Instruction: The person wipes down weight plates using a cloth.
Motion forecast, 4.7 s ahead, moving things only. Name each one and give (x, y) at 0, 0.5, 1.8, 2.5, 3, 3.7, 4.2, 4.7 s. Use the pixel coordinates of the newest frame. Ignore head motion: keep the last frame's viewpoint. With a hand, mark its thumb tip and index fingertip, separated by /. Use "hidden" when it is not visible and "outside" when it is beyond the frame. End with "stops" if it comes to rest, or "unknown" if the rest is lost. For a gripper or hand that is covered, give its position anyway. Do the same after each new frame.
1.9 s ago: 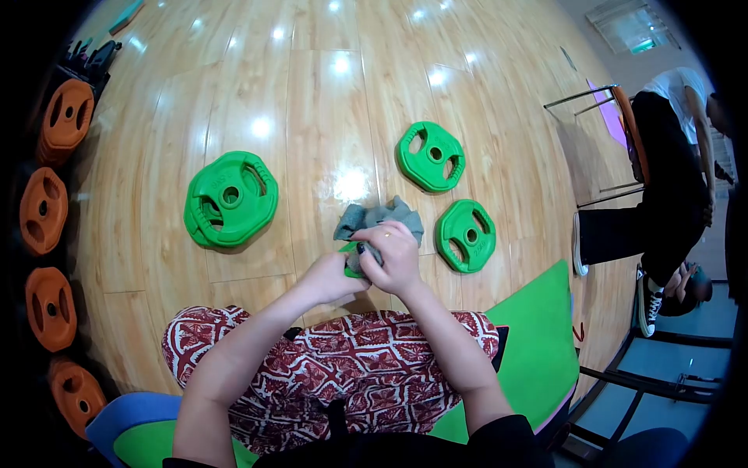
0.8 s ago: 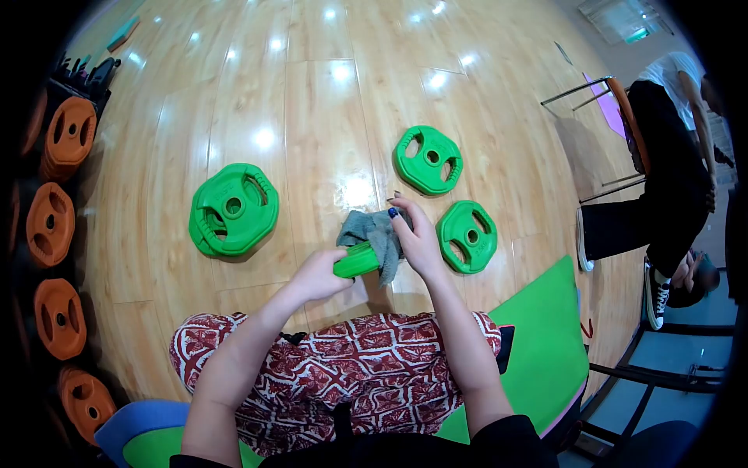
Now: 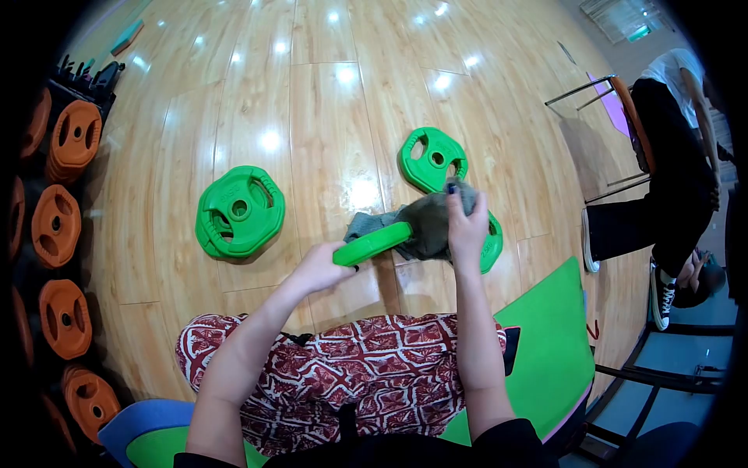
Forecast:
gray-green cloth: (421, 228) (408, 237) (380, 229) (386, 224) (376, 227) (376, 227) (375, 229) (379, 225)
left hand: (354, 269)/(353, 257) (357, 264)/(352, 254) (358, 273)/(355, 263) (357, 275)/(356, 263) (358, 275)/(356, 264) (357, 273)/(356, 264) (367, 280)/(363, 271) (361, 278)/(359, 268)
right hand: (449, 190)/(457, 194) (366, 240)/(379, 243) (394, 220)/(403, 223) (365, 247)/(379, 252) (401, 216)/(405, 227) (394, 218)/(400, 229) (398, 218)/(403, 227) (380, 232)/(387, 241)

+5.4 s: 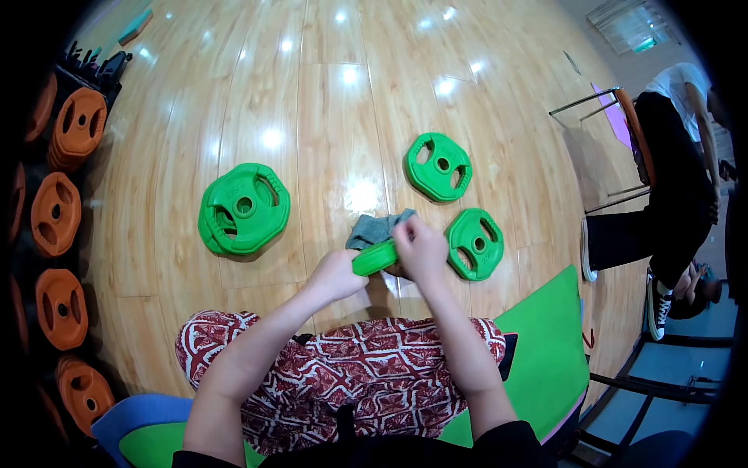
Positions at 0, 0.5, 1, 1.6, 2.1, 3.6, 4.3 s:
green weight plate: (379, 256) (375, 249) (375, 248) (370, 246) (371, 243) (379, 247) (377, 253)
gray-green cloth: (381, 230) (386, 226) (382, 227) (406, 248) (390, 255) (370, 232) (373, 232)
right hand: (400, 225)/(406, 233) (384, 236)/(390, 242) (399, 226)/(405, 233) (442, 205)/(439, 219) (406, 215)/(414, 225) (374, 247)/(383, 255) (395, 232)/(403, 240)

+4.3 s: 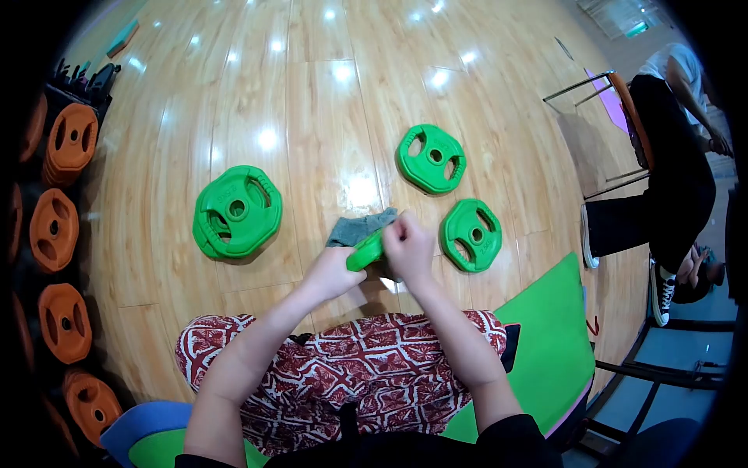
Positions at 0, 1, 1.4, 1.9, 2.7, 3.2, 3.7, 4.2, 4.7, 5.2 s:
green weight plate: (370, 249) (373, 250) (374, 248) (372, 249) (373, 244) (383, 235) (375, 237) (367, 241) (366, 253) (363, 250)
gray-green cloth: (365, 228) (362, 230) (363, 229) (373, 231) (388, 253) (364, 229) (396, 247) (398, 246) (374, 263) (375, 261)
right hand: (387, 227)/(395, 235) (371, 242)/(383, 247) (373, 240)/(383, 250) (394, 216)/(403, 224) (401, 208)/(410, 217) (348, 249)/(361, 258) (431, 207)/(442, 220) (448, 203)/(458, 215) (384, 219)/(394, 228) (380, 218)/(387, 225)

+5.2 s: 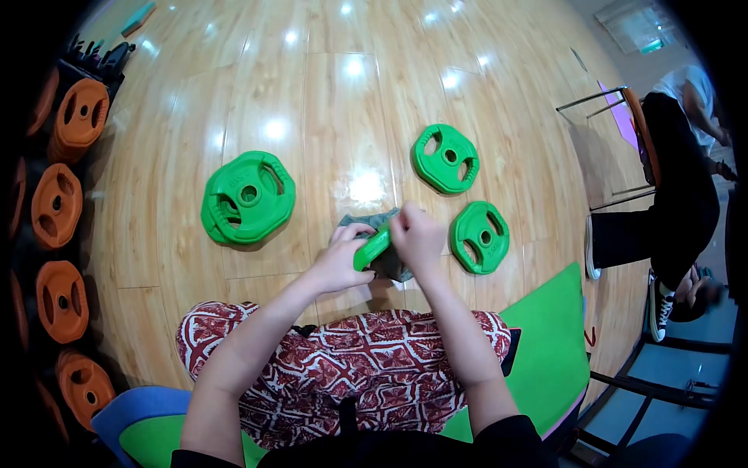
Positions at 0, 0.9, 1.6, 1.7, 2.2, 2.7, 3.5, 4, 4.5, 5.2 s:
green weight plate: (376, 245) (382, 242) (375, 243) (383, 238) (391, 235) (375, 247) (376, 233) (377, 220) (372, 243) (373, 246)
gray-green cloth: (389, 256) (366, 228) (365, 224) (366, 224) (367, 224) (395, 256) (407, 238) (412, 241) (406, 250) (389, 269)
left hand: (370, 277)/(373, 254) (374, 274)/(380, 249) (368, 272)/(378, 246) (371, 271)/(379, 244) (372, 275)/(383, 251) (359, 277)/(354, 241) (355, 280)/(354, 254) (365, 266)/(354, 252) (347, 282)/(342, 251) (377, 263)/(374, 232)
right hand: (397, 213)/(404, 220) (372, 241)/(381, 243) (375, 237)/(383, 241) (366, 246)/(375, 248) (361, 247)/(372, 251) (404, 209)/(415, 215) (457, 198)/(466, 209) (458, 201)/(468, 210) (447, 200)/(457, 213) (388, 216)/(397, 224)

